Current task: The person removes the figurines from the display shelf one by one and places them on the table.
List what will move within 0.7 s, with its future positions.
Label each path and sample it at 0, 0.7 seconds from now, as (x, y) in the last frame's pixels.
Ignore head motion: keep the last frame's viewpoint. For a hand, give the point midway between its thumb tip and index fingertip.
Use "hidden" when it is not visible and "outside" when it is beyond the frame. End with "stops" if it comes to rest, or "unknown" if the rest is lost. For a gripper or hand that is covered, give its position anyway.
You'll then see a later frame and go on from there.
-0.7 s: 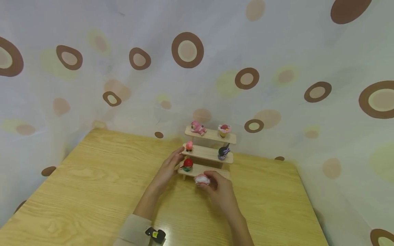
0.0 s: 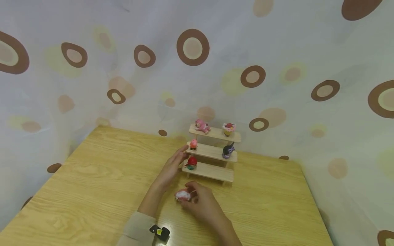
right hand: (187, 191) (199, 161)

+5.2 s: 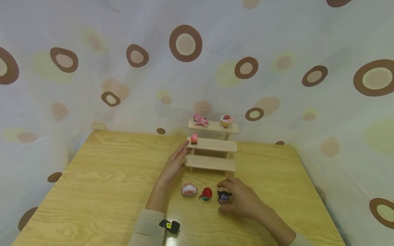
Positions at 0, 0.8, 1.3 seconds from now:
right hand: (221, 193) (199, 136) (197, 138)

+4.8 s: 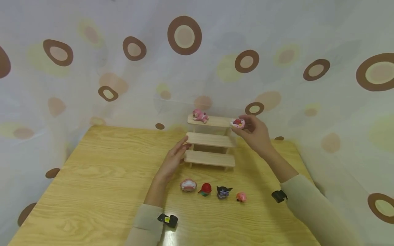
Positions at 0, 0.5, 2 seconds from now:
ice cream sundae figurine: (238, 124) (253, 152) (257, 194)
right hand: (239, 124) (253, 151) (250, 172)

